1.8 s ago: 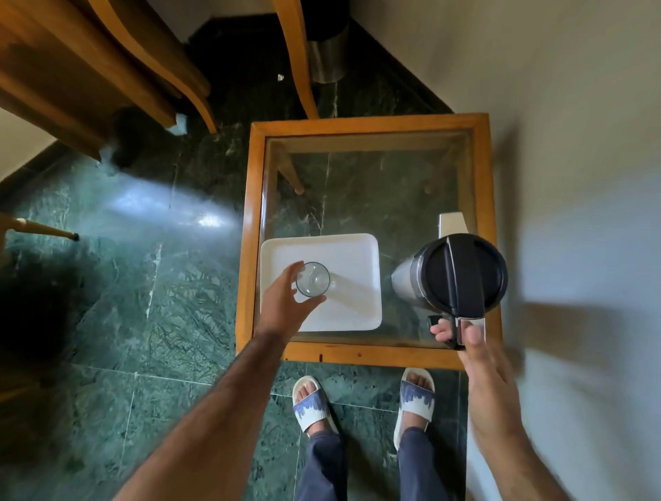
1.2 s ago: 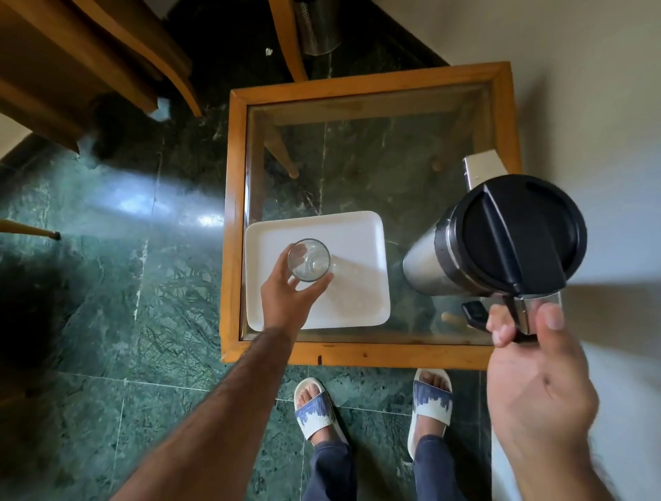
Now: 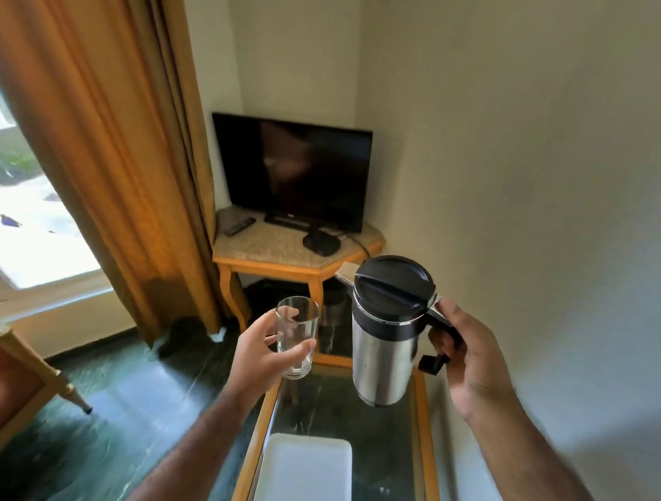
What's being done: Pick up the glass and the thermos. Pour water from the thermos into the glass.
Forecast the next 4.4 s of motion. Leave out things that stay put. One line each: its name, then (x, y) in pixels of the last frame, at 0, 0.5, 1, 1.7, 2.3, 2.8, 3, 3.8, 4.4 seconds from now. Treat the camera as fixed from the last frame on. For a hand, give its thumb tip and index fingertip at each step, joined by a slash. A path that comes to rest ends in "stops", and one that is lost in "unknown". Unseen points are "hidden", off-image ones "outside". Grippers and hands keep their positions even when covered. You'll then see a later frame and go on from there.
clear drinking glass: (296, 337) (275, 288) (255, 289) (236, 294) (233, 300) (232, 299) (237, 298) (228, 296) (209, 304)
steel thermos with black lid and handle: (387, 333) (381, 304) (391, 267) (397, 243) (392, 201) (386, 204) (389, 203) (378, 203) (372, 212)
left hand: (315, 347)/(301, 322) (302, 293)/(281, 276) (291, 300)/(276, 269) (274, 304)/(262, 268) (274, 311)/(259, 274) (272, 307)/(253, 275) (275, 310)/(257, 281) (267, 305)/(245, 273) (248, 308)/(230, 269)
right hand: (444, 306)/(455, 336) (424, 196)/(438, 233) (345, 114)/(387, 143) (276, 110)/(340, 112) (233, 69)/(290, 83) (230, 70)/(281, 90) (233, 70)/(274, 83) (215, 75)/(279, 61) (209, 95)/(275, 79)

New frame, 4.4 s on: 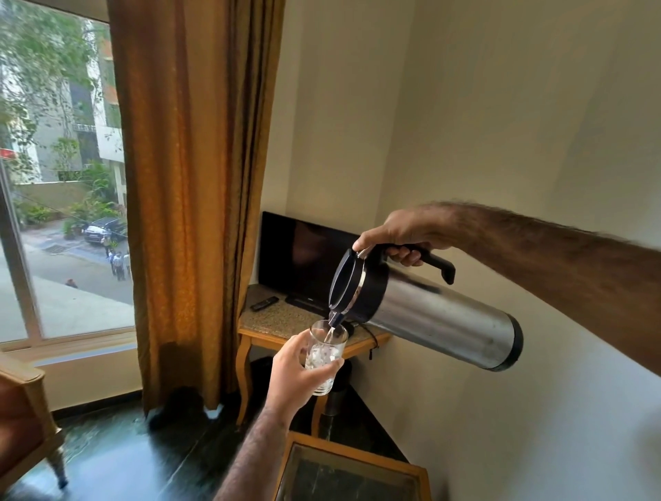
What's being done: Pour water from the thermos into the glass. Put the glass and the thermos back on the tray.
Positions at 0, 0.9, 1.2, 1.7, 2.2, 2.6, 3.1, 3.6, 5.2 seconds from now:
clear drinking glass: (324, 357) (322, 364) (322, 366) (322, 364) (321, 365) (322, 367) (328, 359) (332, 380) outside
steel thermos with black lid and handle: (423, 313) (420, 314) (419, 314) (419, 318) (415, 324) (413, 329) (406, 334) (408, 359) outside
left hand: (340, 364)/(328, 337) (339, 371)/(325, 345) (340, 376)/(326, 347) (340, 373)/(322, 342) (339, 374)/(324, 344) (340, 376)/(326, 348) (346, 369)/(330, 338) (347, 396)/(330, 364) outside
right hand: (355, 248)/(390, 248) (349, 256)/(381, 260) (348, 255)/(372, 268) (348, 258)/(376, 264) (347, 262)/(375, 269) (350, 263)/(369, 268) (371, 258)/(406, 271) (442, 312)/(437, 321) outside

